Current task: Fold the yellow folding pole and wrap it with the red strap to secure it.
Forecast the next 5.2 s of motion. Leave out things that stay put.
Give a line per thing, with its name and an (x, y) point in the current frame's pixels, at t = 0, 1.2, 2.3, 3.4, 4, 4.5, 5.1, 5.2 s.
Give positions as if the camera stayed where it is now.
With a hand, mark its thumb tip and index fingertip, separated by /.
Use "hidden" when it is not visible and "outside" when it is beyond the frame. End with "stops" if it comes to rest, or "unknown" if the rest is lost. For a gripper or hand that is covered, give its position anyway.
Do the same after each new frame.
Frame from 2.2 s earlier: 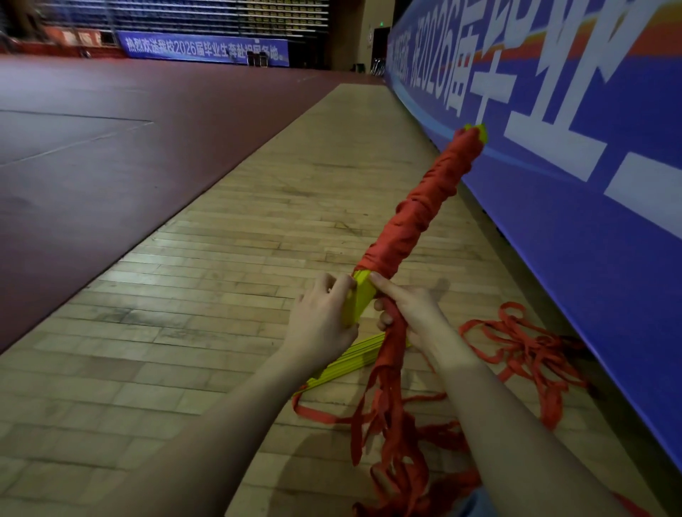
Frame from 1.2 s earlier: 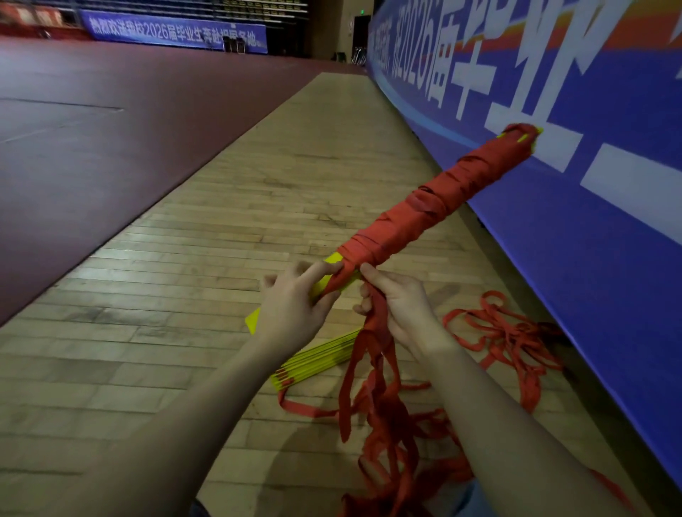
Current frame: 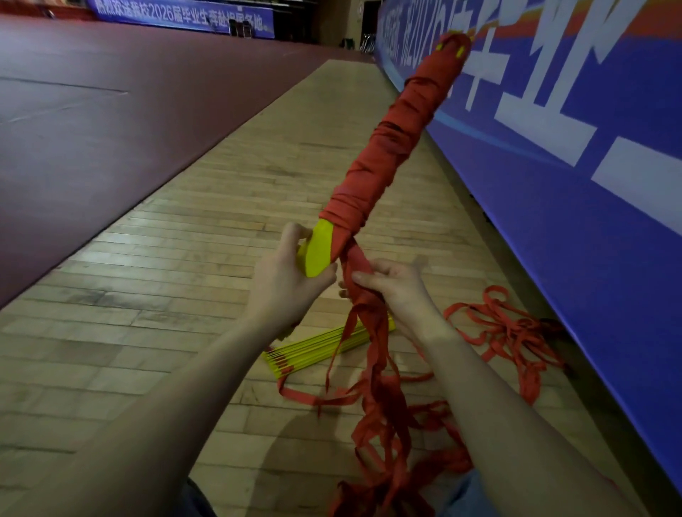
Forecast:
yellow folding pole wrapped in red: (368, 183) (370, 187) (429, 202) (386, 182) (377, 168) (404, 202) (415, 180) (417, 182)
long red strap: (386, 397) (377, 406) (385, 397) (395, 399) (371, 391) (375, 396) stops
left hand: (338, 262)/(312, 235) (323, 275)/(306, 238) (342, 277)/(337, 256) (335, 269)/(317, 239) (323, 259)/(307, 228) (343, 282)/(329, 248) (344, 281)/(342, 264) (344, 281)/(341, 261)
right hand: (351, 276)/(345, 266) (350, 271)/(343, 272) (365, 250)/(376, 272) (361, 295)/(345, 281) (347, 252)/(335, 256) (357, 245)/(367, 266) (356, 246)/(372, 262) (359, 242)/(370, 259)

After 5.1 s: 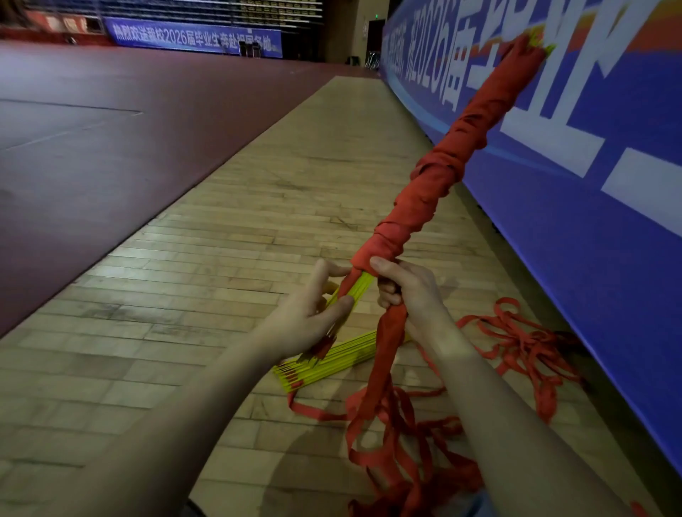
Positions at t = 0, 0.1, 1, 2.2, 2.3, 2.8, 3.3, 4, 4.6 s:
yellow folding pole wrapped in red: (424, 196) (427, 198) (407, 225) (367, 197) (368, 190) (350, 177) (364, 160) (364, 185) (369, 189)
long red strap: (386, 416) (389, 414) (399, 418) (388, 414) (383, 409) (395, 404) (394, 391) (391, 404) (378, 418)
left hand: (355, 296)/(353, 279) (355, 297)/(353, 276) (349, 298)/(329, 259) (341, 304)/(324, 231) (340, 300)/(323, 226) (338, 291)/(312, 220) (346, 284)/(319, 212) (347, 294)/(321, 224) (349, 295)/(326, 225)
right hand: (367, 261)/(383, 277) (370, 258)/(381, 274) (358, 262)/(366, 293) (363, 285)/(342, 281) (366, 292)/(345, 278) (376, 273)/(379, 279) (423, 261)/(419, 263) (429, 257)/(424, 266) (398, 303)/(398, 302)

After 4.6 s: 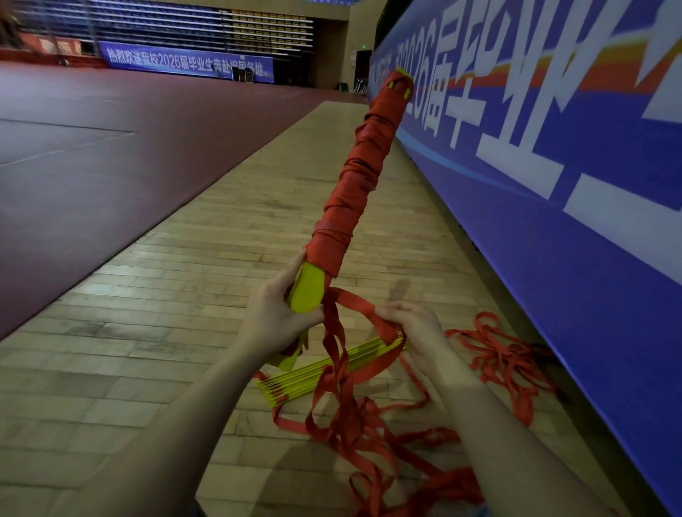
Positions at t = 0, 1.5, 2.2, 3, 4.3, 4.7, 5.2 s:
yellow folding pole wrapped in red: (344, 210) (342, 217) (331, 231) (366, 209) (357, 225) (368, 247) (377, 240)
long red strap: (352, 418) (346, 422) (358, 414) (362, 419) (374, 416) (363, 419) (355, 417)
left hand: (327, 305)/(306, 242) (316, 306)/(300, 242) (307, 315)/(285, 245) (331, 292)/(321, 270) (317, 283)/(303, 250) (317, 301)/(298, 267) (327, 303)/(309, 272)
right hand: (374, 313)/(374, 312) (342, 271)/(327, 267) (320, 282)/(320, 301) (340, 264)/(346, 282) (341, 299)/(329, 305) (342, 267)/(347, 288) (341, 270)/(362, 287)

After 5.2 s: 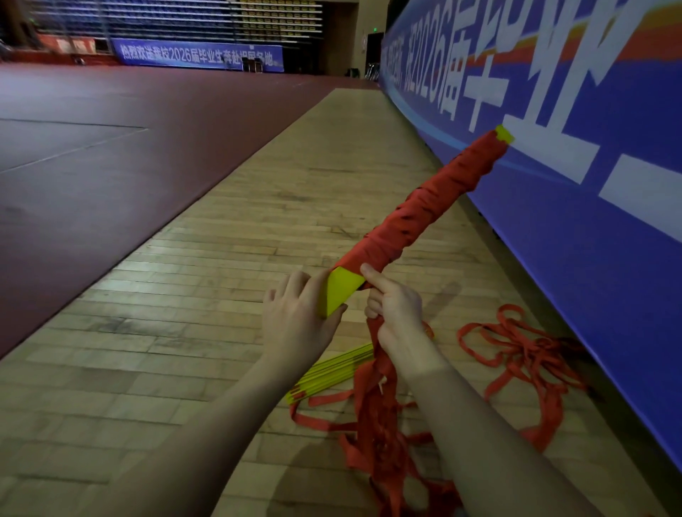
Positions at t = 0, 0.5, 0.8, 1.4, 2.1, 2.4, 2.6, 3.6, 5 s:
yellow folding pole wrapped in red: (397, 235) (402, 224) (384, 222) (433, 203) (395, 238) (409, 240) (398, 238) (393, 257) (300, 348)
long red strap: (377, 429) (379, 428) (387, 440) (384, 442) (374, 441) (381, 442) (377, 449) (364, 441) (336, 451)
left hand: (345, 304)/(324, 270) (349, 314)/(339, 262) (330, 302)/(323, 265) (339, 305)/(335, 280) (338, 296)/(322, 257) (362, 308)/(342, 276) (353, 312)/(340, 274) (323, 321)/(318, 295) (268, 402)/(258, 386)
right hand: (358, 268)/(382, 286) (369, 271)/(386, 292) (354, 271)/(345, 287) (357, 280)/(370, 294) (359, 266)/(356, 285) (372, 272)/(387, 290) (368, 274)/(384, 297) (339, 285)/(348, 299) (289, 394)/(282, 397)

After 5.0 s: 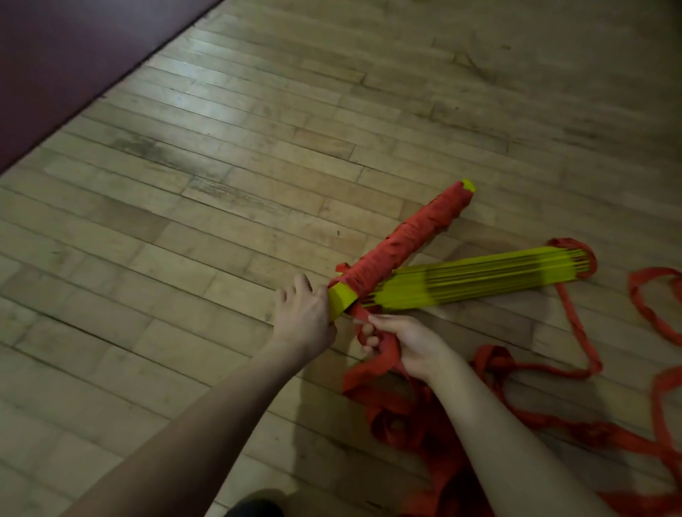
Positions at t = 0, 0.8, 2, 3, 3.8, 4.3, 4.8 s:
yellow folding pole wrapped in red: (392, 253) (393, 258) (404, 269) (419, 278) (440, 287) (361, 246) (373, 257)
long red strap: (418, 414) (424, 421) (425, 426) (432, 440) (456, 460) (431, 446) (431, 445)
left hand: (331, 318)/(320, 290) (318, 327)/(317, 294) (334, 331)/(319, 302) (339, 333)/(331, 302) (370, 346)/(359, 316) (310, 313)/(297, 276) (322, 335)/(308, 293)
right hand: (364, 319)/(353, 321) (361, 322)/(346, 325) (363, 323)/(354, 332) (370, 337)/(351, 344) (393, 347)/(373, 357) (343, 336)/(326, 345) (355, 335)/(337, 342)

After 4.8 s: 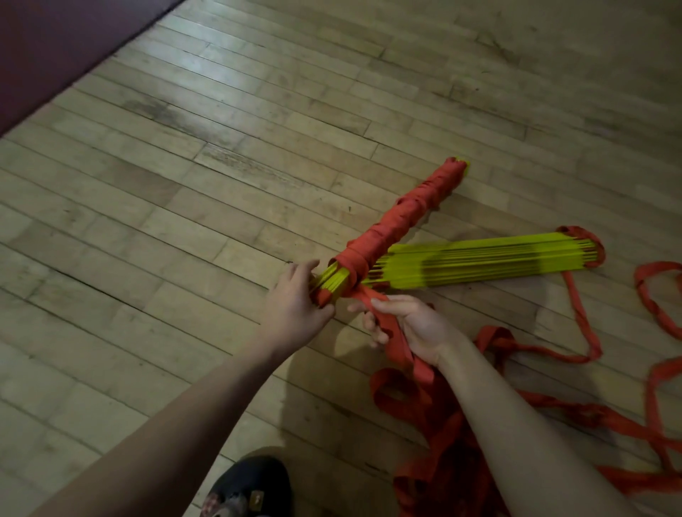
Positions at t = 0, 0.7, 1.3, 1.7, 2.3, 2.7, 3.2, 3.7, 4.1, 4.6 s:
yellow folding pole wrapped in red: (388, 230) (399, 239) (404, 245) (410, 241) (419, 245) (426, 250) (435, 254) (445, 263) (398, 231) (391, 229)
left hand: (332, 304)/(320, 263) (339, 311)/(337, 282) (354, 323)/(329, 288) (338, 314)/(337, 279) (361, 300)/(353, 275) (356, 308)/(353, 283) (349, 308)/(352, 256) (383, 321)/(370, 279) (349, 293)/(338, 254) (336, 301)/(326, 260)
right hand: (366, 304)/(348, 310) (371, 313)/(359, 327) (375, 313)/(359, 319) (370, 320)/(359, 329) (381, 301)/(365, 316) (371, 311)/(363, 324) (381, 312)/(364, 325) (401, 295)/(379, 325) (372, 276)/(352, 299) (370, 304)/(348, 316)

